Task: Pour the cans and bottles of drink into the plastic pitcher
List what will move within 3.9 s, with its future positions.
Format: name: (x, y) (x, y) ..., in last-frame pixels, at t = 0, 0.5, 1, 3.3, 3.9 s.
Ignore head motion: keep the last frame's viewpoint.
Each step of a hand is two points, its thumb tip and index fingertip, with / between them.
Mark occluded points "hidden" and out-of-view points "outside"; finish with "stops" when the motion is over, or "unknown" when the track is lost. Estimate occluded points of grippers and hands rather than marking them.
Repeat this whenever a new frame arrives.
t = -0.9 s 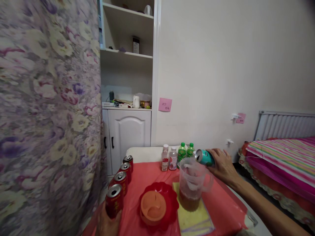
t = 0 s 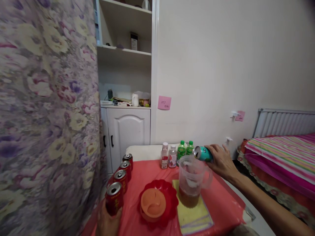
right hand: (209, 159)/(204, 148) (210, 158)/(204, 147) (210, 157)/(204, 147) (211, 151)/(201, 143) (211, 150)/(200, 143)

